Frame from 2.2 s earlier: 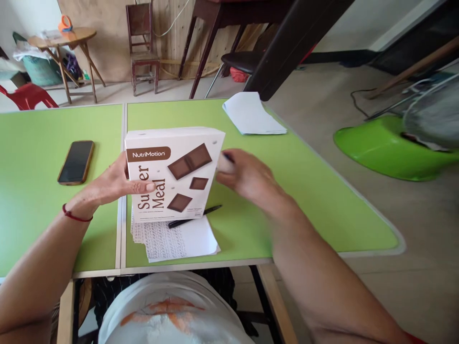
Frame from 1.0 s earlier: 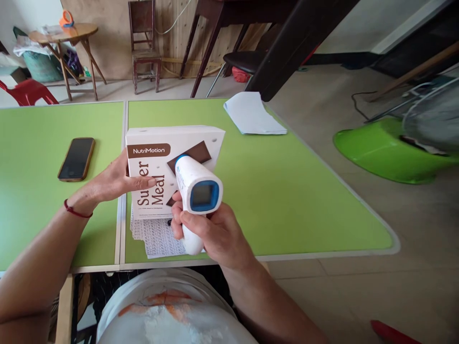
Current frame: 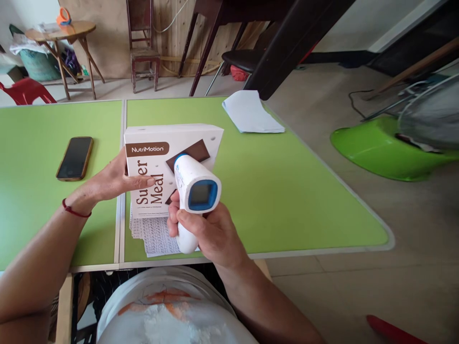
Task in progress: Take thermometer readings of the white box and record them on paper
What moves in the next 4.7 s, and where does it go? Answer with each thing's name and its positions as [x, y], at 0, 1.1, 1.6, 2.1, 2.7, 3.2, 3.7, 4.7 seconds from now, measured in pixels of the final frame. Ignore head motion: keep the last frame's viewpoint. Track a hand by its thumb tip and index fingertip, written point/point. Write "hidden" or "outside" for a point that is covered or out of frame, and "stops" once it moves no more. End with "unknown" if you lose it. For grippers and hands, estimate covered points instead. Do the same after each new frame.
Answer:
white NutriMotion Super Meal box: [171, 172] [170, 172] [167, 163] [151, 141] [159, 143] stops
white and blue infrared thermometer: [193, 196] [194, 196] [203, 181] [202, 170] [208, 171] stops
black pen: [191, 214] [191, 214] [191, 214] [191, 214] [191, 214] [259, 191] [225, 211] [225, 211]
left hand: [162, 184]/[161, 169] [159, 190]/[160, 173] [153, 191]/[155, 168] [141, 170]/[135, 140] [133, 196]/[115, 194] [157, 237]/[176, 216] [154, 235]/[174, 213] [154, 236]/[174, 213]
right hand: [172, 214]/[175, 217] [172, 215]/[172, 210] [193, 206]/[195, 198] [200, 181]/[202, 168] [207, 208]/[202, 207] [217, 189]/[220, 188] [191, 208]/[193, 211] [191, 208]/[193, 213]

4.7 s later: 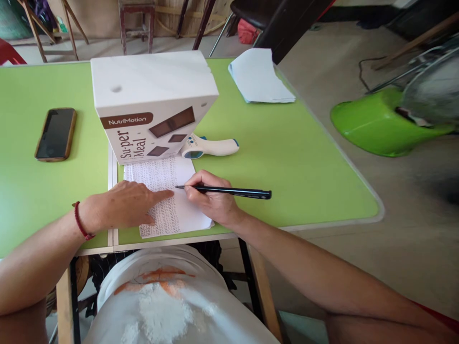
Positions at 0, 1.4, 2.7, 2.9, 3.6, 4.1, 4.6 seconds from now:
white NutriMotion Super Meal box: [151, 109] [151, 109] [151, 109] [151, 109] [151, 111] [163, 133] [162, 146]
white and blue infrared thermometer: [208, 146] [208, 146] [208, 146] [208, 146] [208, 146] [212, 148] [218, 129]
black pen: [224, 190] [224, 192] [232, 192] [224, 198] [189, 193] [187, 197] [187, 197]
left hand: [149, 218]/[169, 194] [149, 218]/[170, 194] [149, 218]/[170, 195] [151, 212]/[160, 201] [144, 154]/[136, 121] [150, 155]/[150, 134] [149, 170]/[158, 150]
right hand: [188, 188]/[190, 194] [189, 187]/[191, 195] [193, 184]/[197, 190] [198, 178]/[194, 176] [206, 175]/[191, 177] [213, 165]/[201, 152] [205, 145]/[209, 132]

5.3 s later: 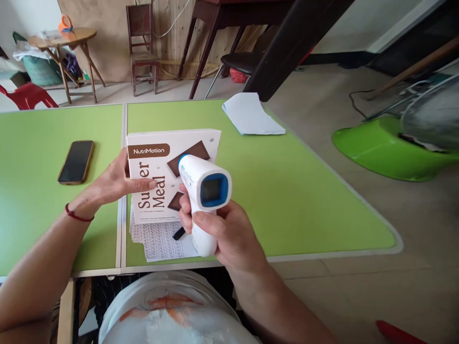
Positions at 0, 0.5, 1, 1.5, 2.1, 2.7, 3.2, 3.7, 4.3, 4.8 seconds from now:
white NutriMotion Super Meal box: [171, 176] [170, 175] [170, 176] [170, 175] [170, 175] [164, 156] [158, 150] [154, 144] stops
white and blue infrared thermometer: [203, 196] [199, 195] [199, 197] [201, 197] [201, 197] [263, 161] [200, 175] [208, 175] stops
black pen: [182, 230] [182, 230] [182, 230] [182, 230] [182, 230] [182, 230] [182, 230] [182, 230] [271, 212] [229, 221]
left hand: [163, 186]/[161, 154] [162, 183]/[159, 151] [162, 185]/[159, 155] [162, 186]/[160, 159] [162, 185]/[159, 151] [152, 183]/[151, 161] unknown
right hand: [187, 213]/[184, 202] [176, 208]/[177, 214] [177, 210]/[179, 215] [179, 210]/[178, 212] [177, 211]/[178, 210] [222, 191]/[224, 179] [198, 183]/[196, 170] [208, 197]/[202, 195] [220, 200]/[223, 201] [193, 214]/[199, 221]

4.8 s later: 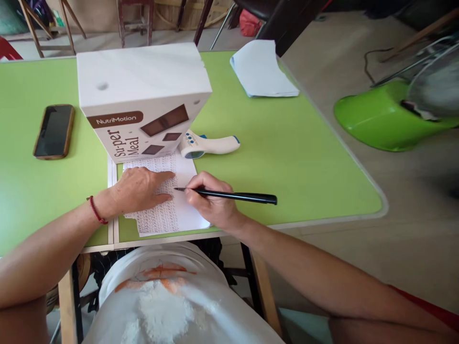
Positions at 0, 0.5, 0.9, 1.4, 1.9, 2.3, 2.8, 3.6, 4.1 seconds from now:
black pen: [226, 195] [223, 196] [223, 195] [223, 194] [225, 192] [224, 194] [226, 192] [227, 192] [241, 199]
left hand: [167, 195]/[169, 175] [166, 194]/[170, 175] [166, 194]/[169, 174] [165, 194]/[168, 175] [166, 194]/[168, 175] [166, 194]/[168, 175] [166, 194]/[169, 175] [165, 195]/[169, 175] [171, 212]/[169, 174]
right hand: [187, 189]/[193, 196] [186, 190]/[192, 198] [185, 190]/[192, 198] [185, 190]/[193, 197] [186, 189]/[193, 196] [187, 190]/[194, 198] [189, 188]/[194, 195] [189, 189]/[195, 196] [204, 172]/[197, 166]

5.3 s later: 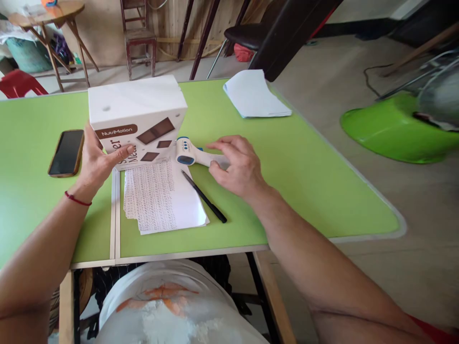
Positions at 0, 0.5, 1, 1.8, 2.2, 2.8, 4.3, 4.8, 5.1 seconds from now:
white NutriMotion Super Meal box: [138, 124] [146, 145] [152, 166] [151, 168] [151, 168] [151, 167] [131, 142] [136, 124] [142, 125]
white and blue infrared thermometer: [200, 156] [218, 129] [191, 197] [167, 193] [169, 191] [167, 190] [202, 149] [189, 152] [196, 154]
left hand: [139, 148]/[126, 129] [130, 152]/[130, 137] [138, 176]/[146, 153] [140, 177]/[142, 157] [140, 177]/[143, 154] [141, 178]/[144, 159] [124, 166]/[127, 134] [129, 153]/[119, 125] [129, 175]/[108, 176]
right hand: [208, 162]/[201, 149] [210, 149]/[217, 131] [172, 223]/[168, 202] [151, 213]/[161, 219] [149, 212]/[156, 209] [147, 212]/[154, 208] [200, 159]/[201, 137] [196, 159]/[188, 148] [191, 189]/[195, 183]

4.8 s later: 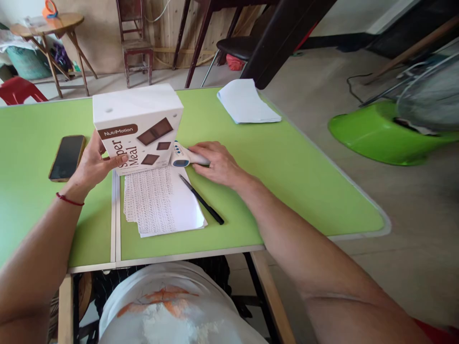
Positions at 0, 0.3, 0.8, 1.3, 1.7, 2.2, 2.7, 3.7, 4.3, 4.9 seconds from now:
black pen: [202, 200] [203, 201] [223, 191] [224, 190] [219, 196] stops
left hand: [131, 158]/[121, 131] [130, 179]/[110, 180] [160, 226]/[175, 206] [161, 227]/[173, 204] [161, 227]/[170, 205] stops
right hand: [194, 163]/[186, 153] [190, 192]/[194, 187] [205, 185]/[206, 166] [184, 197]/[183, 196] [184, 196]/[188, 203] [182, 196]/[186, 203] [182, 197]/[186, 202] stops

